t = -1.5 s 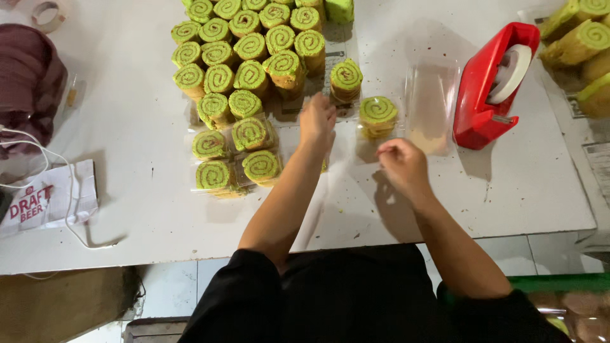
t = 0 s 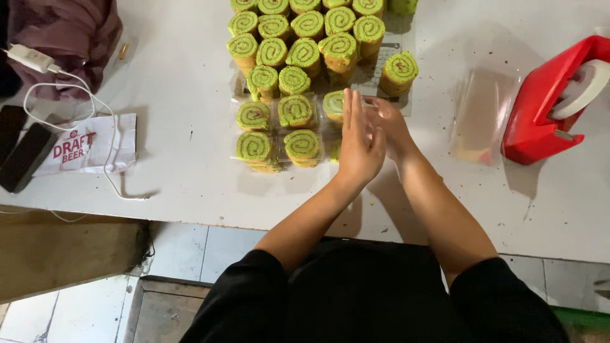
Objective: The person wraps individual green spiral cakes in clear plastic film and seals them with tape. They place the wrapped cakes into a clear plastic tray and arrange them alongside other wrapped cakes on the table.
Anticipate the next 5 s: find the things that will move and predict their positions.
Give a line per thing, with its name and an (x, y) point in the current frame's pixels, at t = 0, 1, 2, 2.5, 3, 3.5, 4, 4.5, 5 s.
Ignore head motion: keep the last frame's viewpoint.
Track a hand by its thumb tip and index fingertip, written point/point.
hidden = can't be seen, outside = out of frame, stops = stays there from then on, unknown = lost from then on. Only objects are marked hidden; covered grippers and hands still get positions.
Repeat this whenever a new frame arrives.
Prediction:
stack of unwrapped green spiral cake slices: (397, 75) (397, 75) (397, 76) (396, 75) (396, 74) (417, 130) stops
green spiral cake slice: (400, 67) (400, 67) (399, 70) (403, 65) (400, 69) (419, 127) (435, 112) (398, 167) (396, 171)
clear plastic film sheet: hidden (411, 170) (355, 165) (356, 161) (357, 162) (372, 176) (366, 180) (386, 180) (390, 181)
left hand: (376, 132)/(355, 91) (417, 135)/(417, 134) (356, 139)/(361, 123) (357, 139)/(364, 124) (355, 145)/(365, 125) (367, 153)/(382, 134) (367, 155)/(381, 138) (374, 149)/(396, 143) (391, 174)/(396, 152)
right hand: (359, 103)/(365, 97) (418, 173)/(421, 167) (385, 84)/(415, 49) (404, 68)/(424, 48) (381, 91)/(417, 46) (405, 146)/(430, 107) (435, 123)/(448, 106) (389, 186)/(405, 140) (424, 142)/(437, 121)

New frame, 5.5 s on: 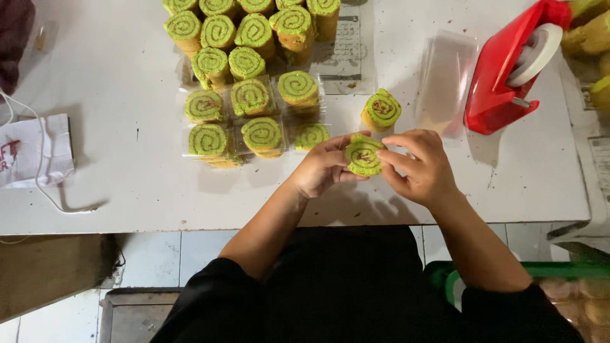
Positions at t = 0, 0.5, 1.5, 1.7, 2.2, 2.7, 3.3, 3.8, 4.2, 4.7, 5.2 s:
clear plastic film sheet: (360, 162) (359, 163) (361, 166) (361, 166) (359, 168) (358, 155) (364, 160) (370, 148) (365, 152) (362, 153) (358, 154)
left hand: (353, 158)/(366, 135) (357, 149)/(363, 136) (363, 161)/(368, 137) (362, 162)/(368, 137) (363, 157)/(366, 135) (357, 147)/(363, 123) (361, 157)/(372, 137) (369, 151)/(367, 138) (375, 157)/(369, 141) stops
right hand: (386, 156)/(376, 155) (372, 181)/(394, 128) (361, 181)/(396, 121) (361, 177)/(394, 124) (353, 175)/(388, 125) (362, 192)/(360, 192) (372, 161)/(391, 160) (378, 158)/(398, 158) (385, 155)/(391, 143) (380, 155)/(382, 145) (376, 155)/(375, 145)

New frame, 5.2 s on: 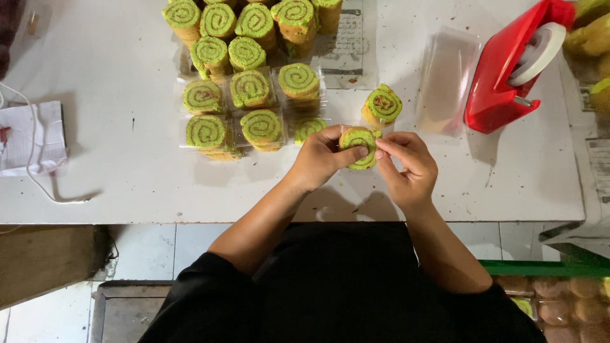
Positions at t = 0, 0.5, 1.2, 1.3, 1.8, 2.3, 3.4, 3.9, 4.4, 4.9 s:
green spiral cake slice: (358, 148) (360, 148) (359, 148) (359, 149) (381, 141) (414, 141) (394, 145) (385, 149) (385, 152) (370, 155)
clear plastic film sheet: (359, 148) (361, 147) (360, 147) (360, 148) (381, 140) (414, 141) (394, 145) (385, 149) (385, 152) (370, 153)
left hand: (372, 153)/(367, 135) (370, 151)/(364, 132) (369, 153)/(364, 134) (369, 152)/(362, 135) (385, 140)/(379, 132) (420, 142)/(410, 138) (402, 146)/(394, 137) (385, 149)/(377, 141) (388, 156)/(381, 143) (380, 157)/(373, 147)
right hand: (377, 149)/(377, 139) (378, 150)/(393, 126) (378, 147)/(385, 138) (375, 151)/(387, 138) (394, 144)/(410, 130) (519, 85)/(514, 100) (499, 127)/(499, 138) (410, 157)/(415, 167) (395, 154)/(416, 161) (389, 157)/(392, 162)

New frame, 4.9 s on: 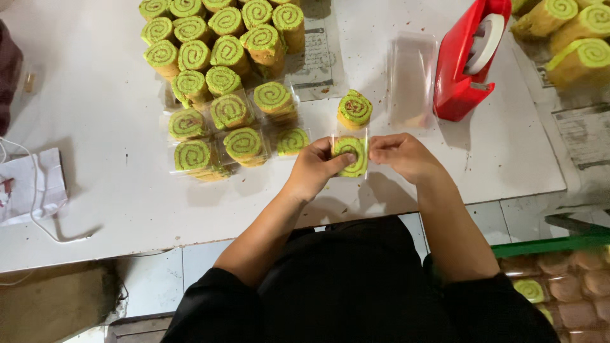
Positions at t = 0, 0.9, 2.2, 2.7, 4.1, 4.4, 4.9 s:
green spiral cake slice: (349, 156) (319, 146) (290, 141) stops
green spiral cake slice with brown filling: (355, 108) (355, 108) (355, 108) (353, 107) (330, 156) stops
clear plastic film sheet: (349, 154) (319, 146) (290, 141) stops
clear plastic film sheet: hidden hidden (405, 114) (310, 172) (327, 164) (326, 154) (326, 158)
left hand: (358, 157)/(351, 149) (327, 146)/(321, 139) (326, 148)/(336, 144) (306, 152)/(314, 135) (321, 162)/(322, 137) (320, 163)/(323, 140) (321, 157)/(324, 137)
right hand: (368, 156)/(372, 160) (326, 159)/(333, 137) (404, 118)/(407, 121) (341, 125)/(362, 92) (336, 118)/(352, 87) (337, 145)/(334, 139) (333, 169)/(328, 161)

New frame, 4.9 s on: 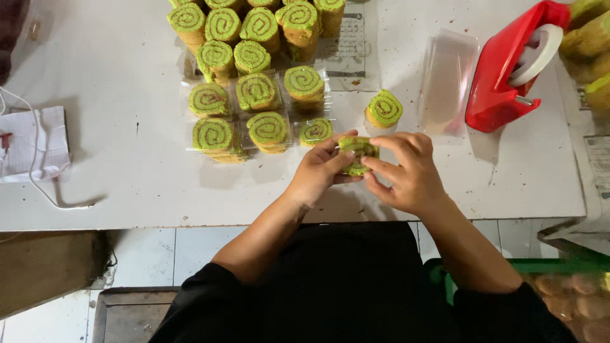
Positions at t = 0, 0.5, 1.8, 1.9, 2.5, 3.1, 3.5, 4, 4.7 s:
green spiral cake slice with brown filling: (357, 156) (355, 153) (362, 151) (369, 143) (367, 150) (367, 151) (366, 151) (370, 150) (406, 150)
clear plastic film sheet: (357, 156) (353, 155) (361, 153) (367, 145) (368, 149) (367, 150) (367, 150) (371, 148) (411, 148)
left hand: (351, 154)/(355, 133) (351, 158)/(353, 130) (338, 147)/(364, 127) (330, 144)/(349, 116) (365, 157)/(358, 127) (367, 161)/(360, 130) (367, 160)/(359, 129) (372, 157)/(365, 132) (405, 152)/(398, 142)
right hand: (366, 170)/(362, 161) (352, 171)/(375, 129) (371, 153)/(398, 137) (381, 149)/(401, 129) (380, 155)/(382, 147) (376, 156)/(383, 147) (375, 157)/(384, 142) (376, 157)/(386, 145) (527, 95)/(521, 104)

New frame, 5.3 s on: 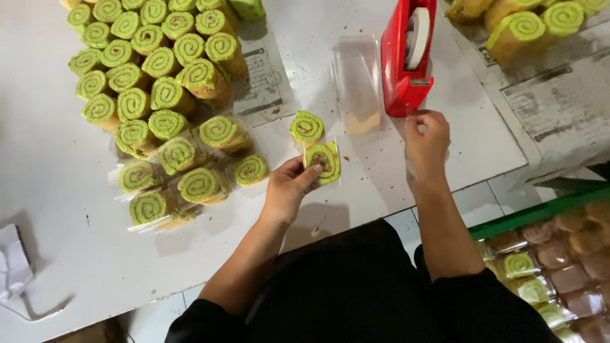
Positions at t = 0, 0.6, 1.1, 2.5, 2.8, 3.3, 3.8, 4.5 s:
green spiral cake slice with brown filling: (322, 164) (296, 171) (280, 181) (269, 174) (247, 168) stops
clear plastic film sheet: (322, 163) (296, 170) (279, 180) (269, 174) (247, 168) stops
clear plastic film sheet: hidden hidden hidden hidden hidden hidden (344, 124) (274, 199)
left hand: (322, 166)/(317, 156) (303, 175)/(297, 162) (293, 181)/(287, 167) (277, 177)/(276, 172) (267, 196)/(257, 179) (258, 207)/(252, 186) (282, 172)/(293, 162) (266, 187)/(262, 160)
right hand: (408, 119)/(410, 123) (309, 169)/(322, 174) (293, 179)/(306, 173) (290, 181)/(294, 167) (255, 155)/(259, 143) (285, 136)/(287, 131) (350, 133)/(352, 131) (300, 148)/(309, 97)

